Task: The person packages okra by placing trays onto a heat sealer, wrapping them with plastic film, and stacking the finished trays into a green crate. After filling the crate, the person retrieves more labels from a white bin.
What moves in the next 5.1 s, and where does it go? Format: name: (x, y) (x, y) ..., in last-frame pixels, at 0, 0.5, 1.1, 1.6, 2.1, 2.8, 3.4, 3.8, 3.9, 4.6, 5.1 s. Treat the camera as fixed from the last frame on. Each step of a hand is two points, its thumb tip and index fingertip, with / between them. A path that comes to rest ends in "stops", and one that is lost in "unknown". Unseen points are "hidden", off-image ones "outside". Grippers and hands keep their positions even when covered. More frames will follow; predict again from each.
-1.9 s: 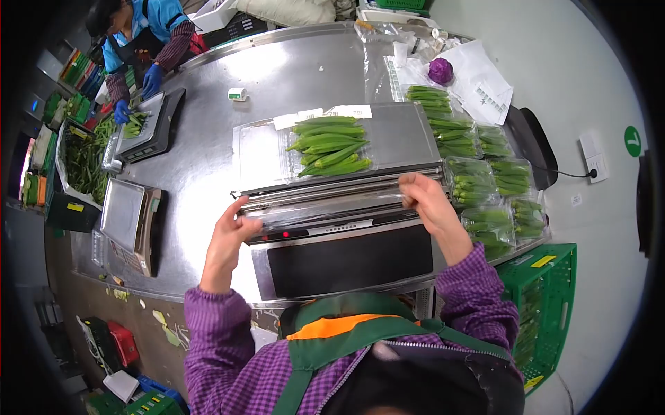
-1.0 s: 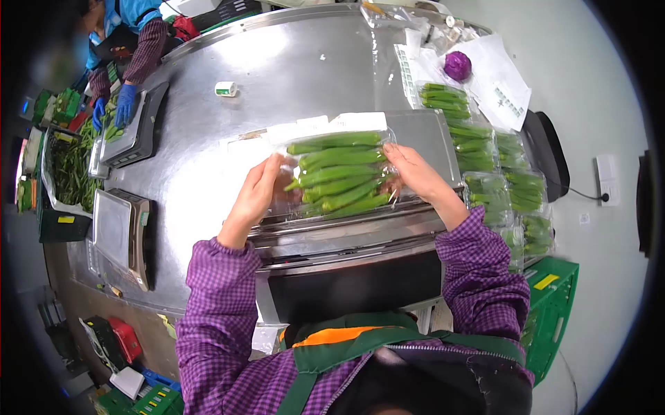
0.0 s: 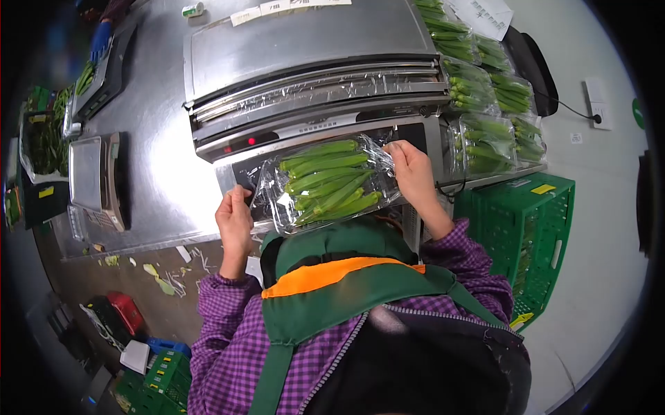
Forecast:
clear tray of okra: (327, 183) (329, 199) (329, 208) (338, 251) (367, 205) (535, 140) stops
clear plastic wrapping film: (270, 192) (271, 203) (314, 95) stops
left hand: (238, 189)/(250, 198) (244, 213)/(257, 216) (290, 226)/(300, 228) (278, 288)/(282, 257) (322, 231)/(326, 227) (425, 196)/(426, 188) (369, 195)/(373, 182) (269, 204)/(279, 193) (256, 204)/(267, 193) (203, 179)/(216, 170) (137, 157)/(143, 152)
right hand: (391, 148)/(387, 153) (390, 180)/(385, 180) (361, 239)/(353, 233) (372, 281)/(358, 261) (463, 211)/(447, 182) (561, 144)/(557, 136) (524, 98)/(520, 87) (364, 171)/(356, 163) (344, 186)/(338, 179) (340, 163)/(341, 158) (196, 146)/(188, 139)

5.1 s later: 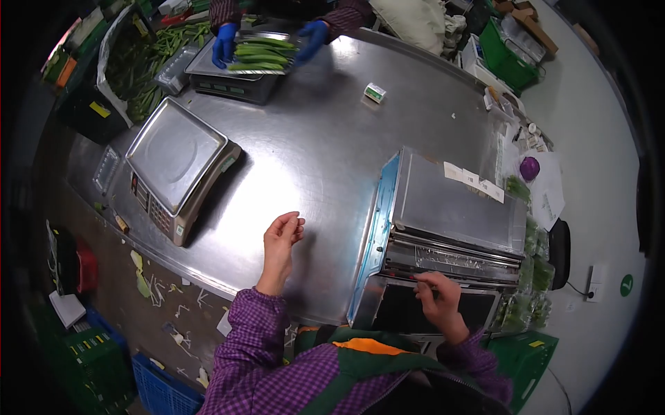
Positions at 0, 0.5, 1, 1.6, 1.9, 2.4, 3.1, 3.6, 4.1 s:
clear tray of okra: (262, 54) (262, 54) (305, 168) (479, 214) (473, 216) (473, 216) (473, 216) (474, 251) (437, 317)
clear plastic wrapping film: (452, 261) (452, 261) (452, 261) (452, 261) (452, 261) (447, 256) (484, 168) (465, 255) (414, 312)
left hand: (293, 217)/(298, 214) (261, 165)/(256, 162) (267, 177)/(264, 166) (447, 214)/(444, 195) (447, 232)/(442, 216) (430, 257)/(424, 241) (473, 159)/(472, 157) (471, 223)/(462, 232) (431, 296)/(423, 305)
right hand: (422, 281)/(420, 274) (355, 170)/(359, 157) (339, 166)/(344, 161) (500, 219)/(501, 207) (511, 251)/(510, 247) (497, 266)/(500, 265) (532, 192)/(528, 181) (515, 242)/(500, 245) (479, 309)/(468, 317)

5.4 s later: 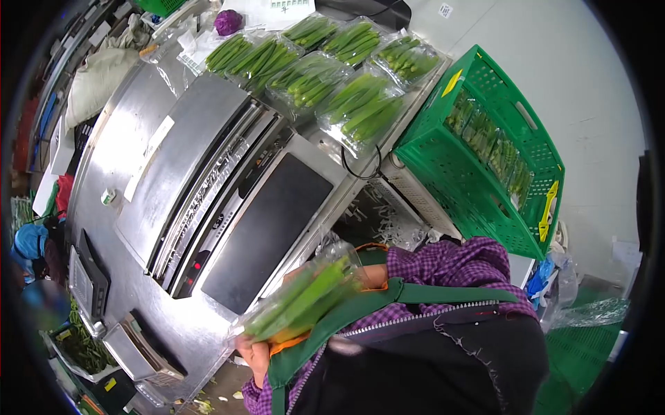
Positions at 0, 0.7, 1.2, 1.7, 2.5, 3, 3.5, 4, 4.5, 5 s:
clear tray of okra: (301, 298) (222, 318) (228, 326) (239, 272) stops
left hand: (246, 330)/(251, 315) (209, 366)/(210, 345) (204, 361)/(214, 344) (222, 308)/(227, 297) (348, 319)/(337, 309) (395, 320)/(390, 309) (401, 312)/(396, 299) (406, 318)/(398, 306) (402, 320)/(392, 310) (293, 240)/(295, 238)
right hand: (311, 294)/(291, 297) (297, 180)/(276, 207) (270, 242)/(267, 255) (326, 268)/(318, 276) (417, 292)/(409, 293) (432, 290)/(424, 290) (437, 287)/(431, 288) (433, 290)/(426, 289) (428, 289)/(421, 289) (424, 302)/(419, 301)

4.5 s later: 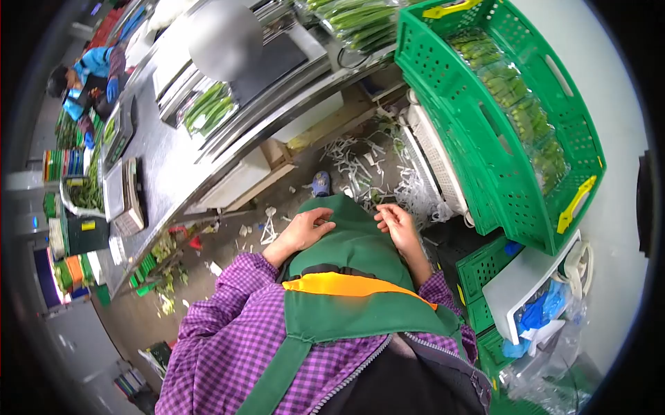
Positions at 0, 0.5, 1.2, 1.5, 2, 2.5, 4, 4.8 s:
white plastic bin: (234, 178) (234, 178) (242, 176) (229, 184) (241, 201) stops
roll of white labels: hidden hidden hidden hidden (215, 192) (215, 192) (215, 192) (230, 193)
left hand: (332, 225)/(330, 212) (286, 132)/(291, 135) (224, 177)/(236, 187) (217, 176)/(221, 176) (255, 215)/(256, 213) (253, 214)/(257, 212) (266, 200)/(252, 194) (245, 189)/(239, 181)
right hand: (383, 210)/(377, 210) (381, 239)/(378, 238) (346, 226)/(344, 226) (336, 219)/(335, 220) (321, 225)/(322, 227) unknown

